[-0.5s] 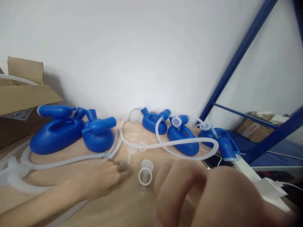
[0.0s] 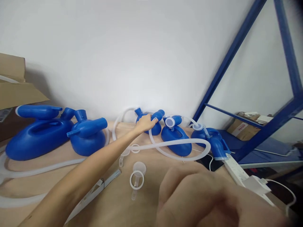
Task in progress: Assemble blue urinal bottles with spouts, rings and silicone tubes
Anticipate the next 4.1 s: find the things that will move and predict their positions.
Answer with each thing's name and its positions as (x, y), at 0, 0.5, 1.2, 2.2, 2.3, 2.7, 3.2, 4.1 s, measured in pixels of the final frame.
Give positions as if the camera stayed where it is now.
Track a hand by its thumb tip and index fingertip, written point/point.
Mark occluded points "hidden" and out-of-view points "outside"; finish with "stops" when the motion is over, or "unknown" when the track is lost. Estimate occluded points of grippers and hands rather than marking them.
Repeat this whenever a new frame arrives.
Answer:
blue urinal bottle: (151, 127) (146, 132) (144, 129) (142, 130) (142, 130) (142, 130) (141, 133) (141, 133)
long silicone tube: (178, 142) (178, 142) (178, 142) (162, 151) (161, 153) (159, 154) (159, 157) (153, 159)
left hand: (158, 119)/(153, 119) (152, 120)/(151, 118) (139, 118)/(139, 117) (138, 112)/(134, 113) (137, 113)/(133, 114) (134, 115)/(132, 112) (126, 109)/(122, 108) (131, 115)/(128, 114)

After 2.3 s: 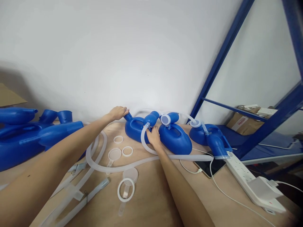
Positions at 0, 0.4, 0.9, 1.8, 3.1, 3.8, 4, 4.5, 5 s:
long silicone tube: (149, 159) (148, 159) (147, 162) (142, 163) (135, 166) (135, 166) (135, 166) (135, 166) (143, 167)
left hand: (130, 111)/(126, 113) (127, 113)/(125, 111) (117, 108)/(113, 107) (122, 115)/(120, 113) (122, 122)/(121, 118) (116, 135)/(107, 135) (113, 155)/(109, 149) (111, 169)/(115, 157) (150, 127)/(144, 133)
right hand: (146, 125)/(150, 124) (147, 126)/(148, 125) (146, 127)/(147, 126) (147, 128)/(147, 128) (146, 129)/(157, 118) (146, 127)/(157, 114) unknown

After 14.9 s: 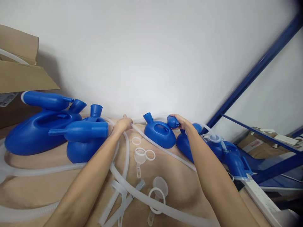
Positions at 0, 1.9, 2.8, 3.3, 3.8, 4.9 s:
blue spout cup with clip: (173, 122) (247, 145) (215, 147) (208, 155) (200, 150) (171, 140)
long silicone tube: (135, 192) outside (38, 170) (33, 188) outside outside
translucent cap with strap: hidden outside (243, 129) (227, 142) (240, 147) hidden
left hand: (133, 128)/(131, 124) (78, 37)/(67, 56) (16, 89)/(18, 96) unknown
right hand: (170, 115)/(170, 119) (254, 134)/(245, 127) (216, 139)/(209, 129) (202, 153)/(194, 131) (187, 153)/(188, 127) (162, 146)/(158, 130)

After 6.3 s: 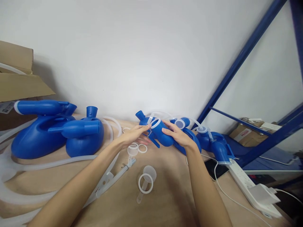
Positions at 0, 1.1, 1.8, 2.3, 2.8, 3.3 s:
blue spout cup with clip: (161, 133) (173, 139) (162, 137) (164, 144) (166, 132) (151, 128)
translucent cap with strap: (152, 119) (143, 150) stops
white silicone ring: (156, 123) (160, 131) (152, 132) (150, 140) (145, 148) (145, 148)
left hand: (152, 123)/(153, 129) (134, 137)/(132, 137) (157, 138)/(152, 138) (153, 151)/(140, 146) (153, 143)/(152, 132) (149, 133)/(151, 120)
right hand: (161, 128)/(154, 119) (168, 135)/(160, 122) (155, 140)/(152, 127) (163, 151)/(152, 137) (163, 136)/(159, 120) (157, 126)/(153, 113)

